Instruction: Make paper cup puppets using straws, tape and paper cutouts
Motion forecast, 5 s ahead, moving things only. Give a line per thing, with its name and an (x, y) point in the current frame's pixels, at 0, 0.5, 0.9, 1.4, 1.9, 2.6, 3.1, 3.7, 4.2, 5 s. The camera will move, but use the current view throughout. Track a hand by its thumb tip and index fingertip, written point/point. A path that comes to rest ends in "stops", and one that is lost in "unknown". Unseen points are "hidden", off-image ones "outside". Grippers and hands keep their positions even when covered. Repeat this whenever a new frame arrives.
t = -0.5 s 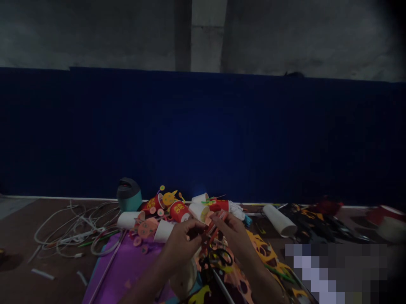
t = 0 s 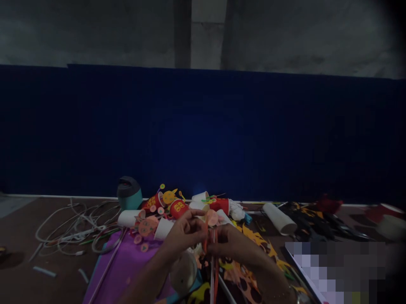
bundle of orange and pink straws: (212, 252) (198, 236) (199, 236) (205, 240) (200, 232) (206, 232) (207, 232) (207, 231) (206, 227) (199, 238)
left hand: (208, 235)/(206, 214) (196, 214)/(201, 211) (202, 218)/(201, 214) (213, 238)/(211, 238) (207, 228)/(201, 209) (216, 247)/(209, 213) (214, 240)/(212, 239) (215, 241)/(214, 236) (216, 239)/(206, 234) (204, 220)/(203, 225)
right hand: (207, 248)/(206, 251) (203, 248)/(199, 243) (209, 241)/(207, 242) (210, 225)/(213, 226) (213, 216)/(212, 207) (213, 219)/(216, 223) (215, 217)/(215, 223) (214, 217)/(215, 225) (211, 223)/(210, 221) (204, 235)/(203, 239)

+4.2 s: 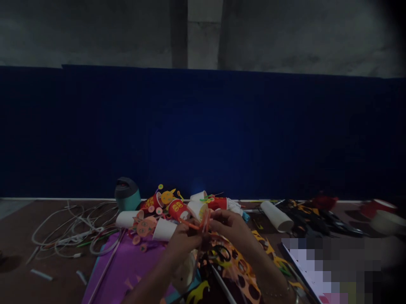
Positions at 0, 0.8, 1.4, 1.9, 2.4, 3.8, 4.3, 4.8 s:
bundle of orange and pink straws: (204, 226) (197, 237) (202, 237) (201, 238) (203, 237) (205, 239) (205, 240) (207, 247)
left hand: (214, 237)/(204, 233) (201, 219)/(201, 224) (201, 221)/(200, 223) (200, 224)/(200, 228) (202, 222)/(202, 225) (203, 226)/(206, 232) (205, 224)/(205, 216) (207, 238)/(208, 220)
right hand: (208, 222)/(208, 220) (202, 234)/(201, 238) (204, 227)/(203, 233) (203, 229)/(202, 235) (207, 227)/(205, 226) (208, 227)/(204, 230) (202, 232)/(203, 233) (205, 244)/(203, 245)

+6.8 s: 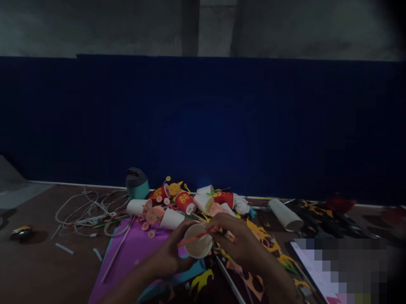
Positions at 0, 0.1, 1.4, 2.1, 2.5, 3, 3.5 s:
bundle of orange and pink straws: (202, 236) (202, 237) hidden hidden (209, 233) (207, 223) (208, 235)
white paper cup with holes: (198, 242) (199, 241) (203, 246) (202, 250) (198, 234) (195, 229) (198, 238)
left hand: (195, 258)/(199, 224) (197, 255)/(201, 225) (211, 262)/(212, 230) (211, 272)/(213, 234) (208, 246)/(205, 224) (207, 242)/(203, 219) (209, 256)/(211, 235)
right hand: (213, 233)/(207, 232) (214, 233)/(208, 233) (215, 244)/(213, 248) (211, 247)/(209, 258) (221, 220)/(216, 214) (214, 221)/(211, 221) (211, 230)/(207, 231)

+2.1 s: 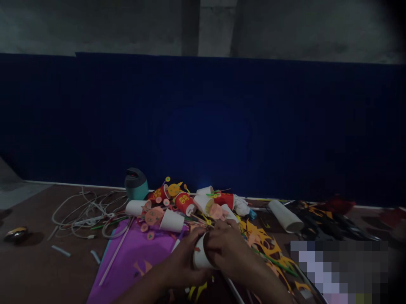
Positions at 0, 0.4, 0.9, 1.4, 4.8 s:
bundle of orange and pink straws: hidden (209, 235) (208, 225) (209, 237) (201, 239)
white paper cup with holes: (202, 253) (199, 236) (196, 231) (199, 241) hidden
left hand: (211, 275)/(213, 236) (209, 249)/(205, 226) (207, 244)/(203, 220) (210, 258)/(212, 237) unknown
right hand: (212, 249)/(210, 261) (222, 222)/(217, 216) (215, 223)/(211, 222) (211, 232)/(207, 233) (207, 218)/(204, 224)

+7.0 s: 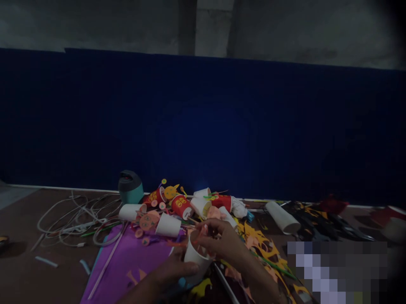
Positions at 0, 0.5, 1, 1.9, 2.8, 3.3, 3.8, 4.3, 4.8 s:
bundle of orange and pink straws: (202, 236) (200, 242) (195, 230) (205, 244) (202, 237) (200, 231) (193, 229) (192, 227) (201, 239)
white paper cup with holes: (197, 256) (199, 260) (194, 246) (197, 264) (196, 246) (195, 244) (192, 237) (190, 237) (197, 246)
left hand: (198, 268)/(207, 253) (201, 273)/(208, 252) (194, 256)/(203, 237) (194, 271)/(204, 245) (196, 258)/(204, 234) (195, 252)/(202, 234) (196, 255)/(200, 232) (193, 250)/(200, 234) (199, 265)/(204, 234)
right hand: (200, 240)/(198, 230) (197, 246)/(197, 241) (214, 238)/(212, 235) (209, 264)/(205, 262) (201, 232)/(202, 233) (203, 227)/(202, 217) (208, 229)/(205, 224) (208, 220)/(208, 226) (208, 238)/(201, 226)

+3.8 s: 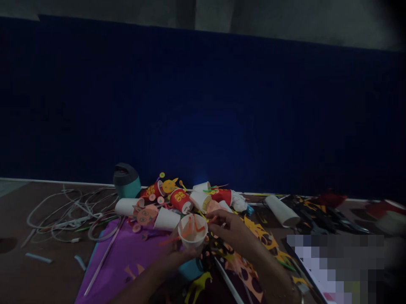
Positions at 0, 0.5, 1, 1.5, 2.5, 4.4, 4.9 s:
bundle of orange and pink straws: (193, 225) (193, 224) (202, 236) (191, 244) (187, 214) (224, 211) (229, 207)
white paper cup with holes: (192, 234) (191, 234) (198, 243) (200, 245) (187, 225) hidden (207, 240)
left hand: (197, 253)/(201, 228) (194, 248)/(201, 230) (201, 263)/(205, 230) (202, 265)/(204, 226) (184, 223)/(186, 223) unknown
right hand: (210, 226)/(206, 220) (210, 217)/(209, 223) (210, 235)/(203, 223) (206, 235)/(202, 236) (200, 250)/(206, 258) (227, 227)/(217, 228) (227, 201)/(219, 207)

